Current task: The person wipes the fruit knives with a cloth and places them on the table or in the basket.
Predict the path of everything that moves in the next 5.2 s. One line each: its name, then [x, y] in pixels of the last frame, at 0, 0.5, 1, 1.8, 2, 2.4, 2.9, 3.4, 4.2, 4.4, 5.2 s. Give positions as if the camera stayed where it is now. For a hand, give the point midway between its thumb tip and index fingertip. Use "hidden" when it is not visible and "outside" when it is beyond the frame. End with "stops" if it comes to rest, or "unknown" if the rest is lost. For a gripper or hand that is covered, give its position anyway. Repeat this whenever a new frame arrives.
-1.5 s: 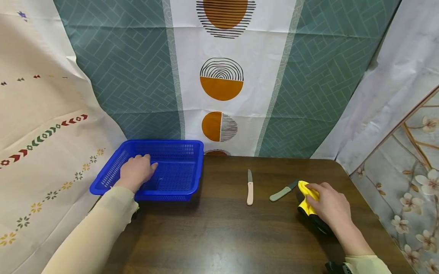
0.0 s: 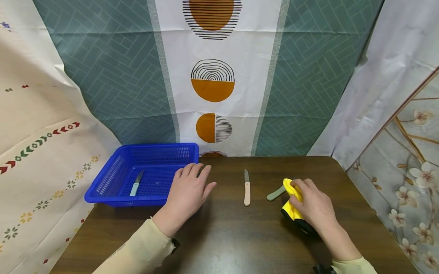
fruit knife with pale pink handle: [247, 187] [247, 187] [247, 187] [248, 186] [247, 185] [247, 185] [247, 186] [243, 184] [240, 183] [239, 183] [236, 189]
yellow cloth with black trim: [294, 207] [292, 208] [291, 208] [291, 210] [291, 209] [290, 209] [291, 209] [288, 210] [286, 211] [285, 210] [281, 208]
left hand: [210, 175] [227, 183] [239, 188] [248, 193] [249, 193] [252, 193] [252, 195] [245, 196] [235, 187] [233, 190] [229, 197]
right hand: [291, 193] [288, 193] [287, 194] [287, 196] [287, 196] [287, 195] [288, 196] [285, 195] [283, 196] [282, 197] [277, 194]

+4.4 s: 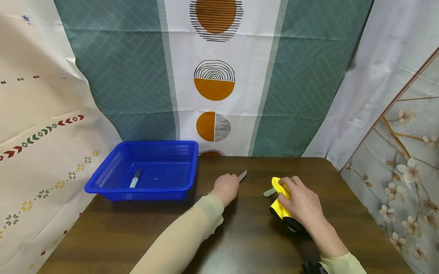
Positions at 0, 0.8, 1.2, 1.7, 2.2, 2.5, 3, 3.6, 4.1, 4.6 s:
fruit knife with pale pink handle: [237, 181] [234, 185] [228, 187] [222, 193] [219, 194] [218, 192] [219, 191] stops
yellow cloth with black trim: [281, 204] [278, 202] [270, 201] [265, 201] [259, 203] [257, 203] [252, 201] [245, 204] stops
left hand: [231, 187] [227, 192] [220, 194] [214, 199] [211, 199] [212, 197] [212, 195] stops
right hand: [278, 192] [273, 189] [264, 187] [259, 188] [252, 189] [249, 188] [244, 187] [235, 192] stops

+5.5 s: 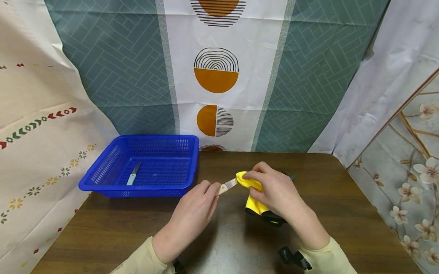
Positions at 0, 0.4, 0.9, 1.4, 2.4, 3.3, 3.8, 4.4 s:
yellow cloth with black trim: [257, 199] [260, 198] [263, 195] [261, 196] [248, 204] [251, 203] [254, 200] [258, 198]
right hand: [246, 185] [249, 183] [255, 180] [253, 180] [236, 193] [239, 191] [242, 188] [248, 184]

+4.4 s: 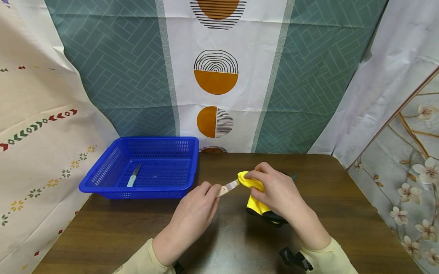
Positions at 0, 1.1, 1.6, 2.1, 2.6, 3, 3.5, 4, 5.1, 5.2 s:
yellow cloth with black trim: [258, 199] [263, 196] [257, 200] [251, 204] [250, 205] [251, 205] [254, 201] [258, 198] [262, 196] [262, 195]
right hand: [248, 185] [257, 179] [248, 184] [239, 192] [237, 193] [238, 193] [243, 189] [249, 184] [256, 179] [256, 178]

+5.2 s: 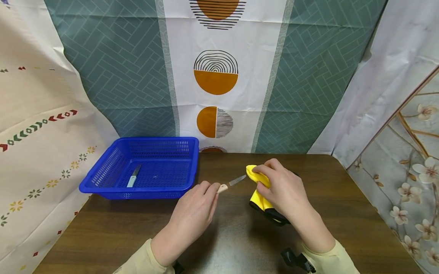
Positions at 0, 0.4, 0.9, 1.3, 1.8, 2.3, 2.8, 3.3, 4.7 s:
yellow cloth with black trim: [262, 195] [262, 193] [261, 194] [261, 194] [259, 194] [249, 203] [246, 205] [247, 205] [261, 196]
right hand: [256, 178] [257, 176] [255, 178] [254, 178] [252, 179] [239, 190] [235, 194] [235, 194] [253, 181]

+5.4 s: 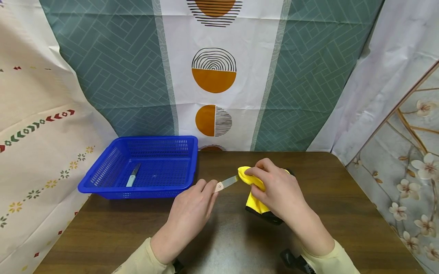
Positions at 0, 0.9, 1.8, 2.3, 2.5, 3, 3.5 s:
yellow cloth with black trim: [258, 195] [247, 203] [251, 201] [257, 197] [259, 196] [263, 194] [248, 201]
right hand: [250, 181] [235, 192] [240, 189] [248, 183] [251, 182] [255, 179] [238, 189]

